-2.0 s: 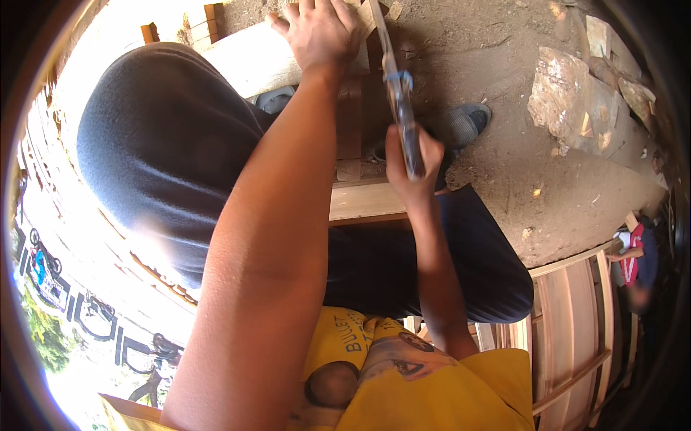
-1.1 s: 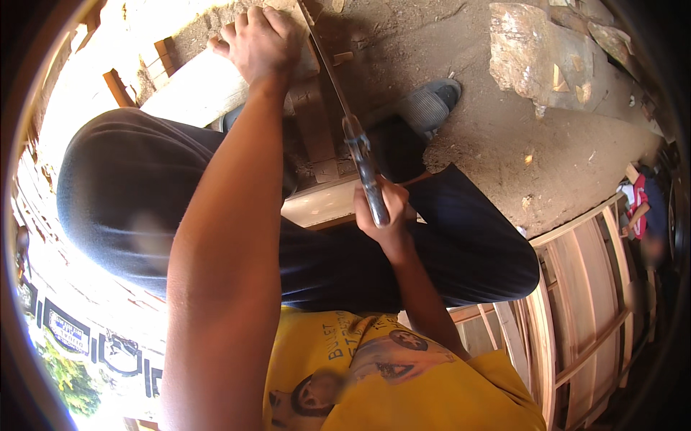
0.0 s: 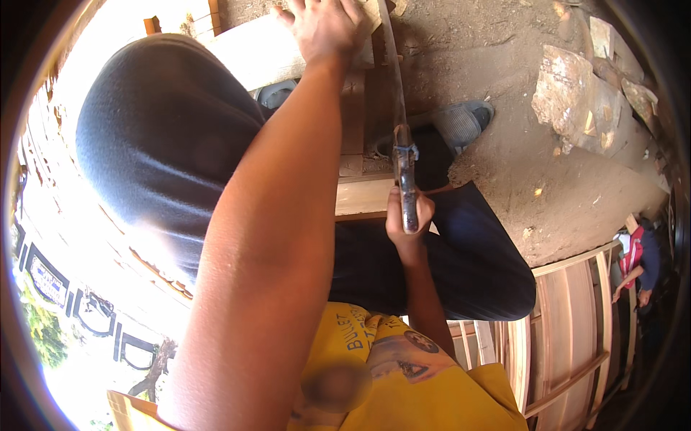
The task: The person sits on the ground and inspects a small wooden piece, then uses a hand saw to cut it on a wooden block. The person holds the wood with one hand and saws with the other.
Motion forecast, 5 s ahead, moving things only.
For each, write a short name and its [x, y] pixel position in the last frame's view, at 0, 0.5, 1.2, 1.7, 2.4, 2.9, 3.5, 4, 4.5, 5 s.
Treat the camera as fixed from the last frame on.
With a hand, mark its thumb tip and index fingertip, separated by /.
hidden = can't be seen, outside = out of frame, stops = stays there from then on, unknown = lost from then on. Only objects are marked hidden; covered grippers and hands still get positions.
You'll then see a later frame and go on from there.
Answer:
hand saw with blue tie on handle: [404, 142] [397, 66] [400, 63] [432, 126] [387, 81] [376, 113] [383, 108] [377, 144] [381, 86] [385, 118]
right hand: [395, 173]/[394, 177] [391, 129]/[393, 138] [399, 114]/[401, 120] [390, 185]/[401, 194] [366, 127]/[364, 142] [361, 162]/[365, 171] [368, 155]/[368, 160] [366, 180]/[368, 173] [367, 139]/[366, 139] [373, 166]/[374, 171]

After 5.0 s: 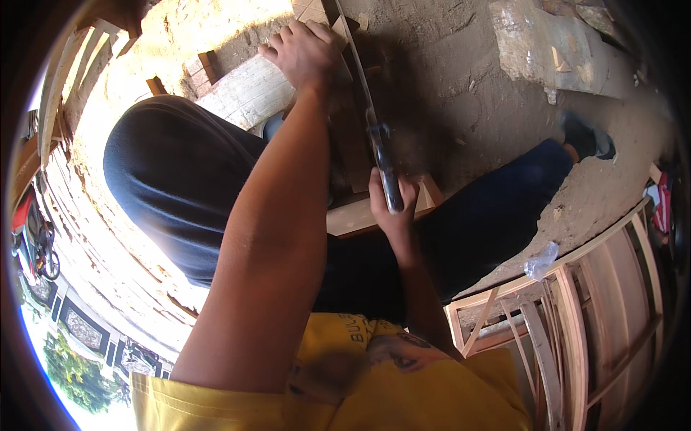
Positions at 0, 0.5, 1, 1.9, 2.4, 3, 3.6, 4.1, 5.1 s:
hand saw with blue tie on handle: [375, 126] [380, 154] [368, 90] [381, 108] [369, 104] [371, 118] [374, 123] [376, 109] [382, 119]
left hand: [313, 22]/[298, 27] [314, 24]/[296, 27] [316, 23]/[297, 24] [347, 37]/[341, 31] [354, 51]/[341, 25] [351, 58]/[335, 30] stops
right hand: [374, 173]/[377, 178] [379, 194]/[382, 190] [373, 143]/[375, 147] [379, 156]/[380, 162] [364, 149]/[367, 162] [368, 167]/[371, 175] [373, 168]/[379, 177] [373, 156]/[379, 167] [384, 170]/[386, 175]

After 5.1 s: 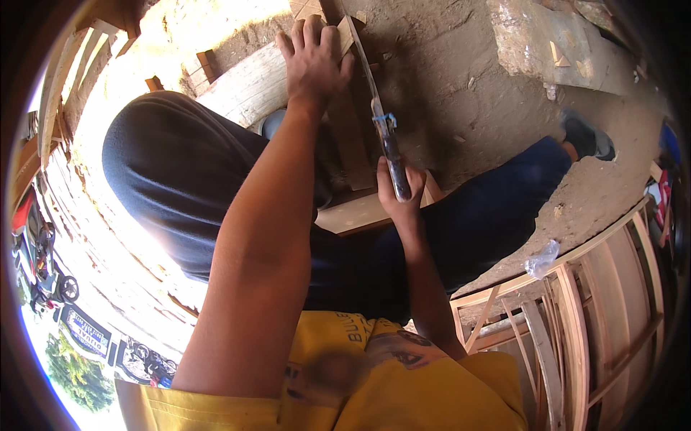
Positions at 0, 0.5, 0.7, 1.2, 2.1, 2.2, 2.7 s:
hand saw with blue tie on handle: [380, 116] [377, 136] [374, 102] [380, 97] [378, 123] [371, 122] [353, 92]
left hand: [350, 55]/[332, 30] [349, 55]/[330, 31] [353, 53]/[335, 28] [352, 49]/[331, 25] [352, 51]/[333, 29] [344, 50]/[325, 31] [337, 50]/[318, 24]
right hand: [383, 167]/[385, 172] [376, 182]/[378, 184] [374, 145]/[380, 155] [376, 151]/[380, 156] [376, 166]/[378, 167] [370, 167]/[374, 168] [358, 151]/[361, 153]

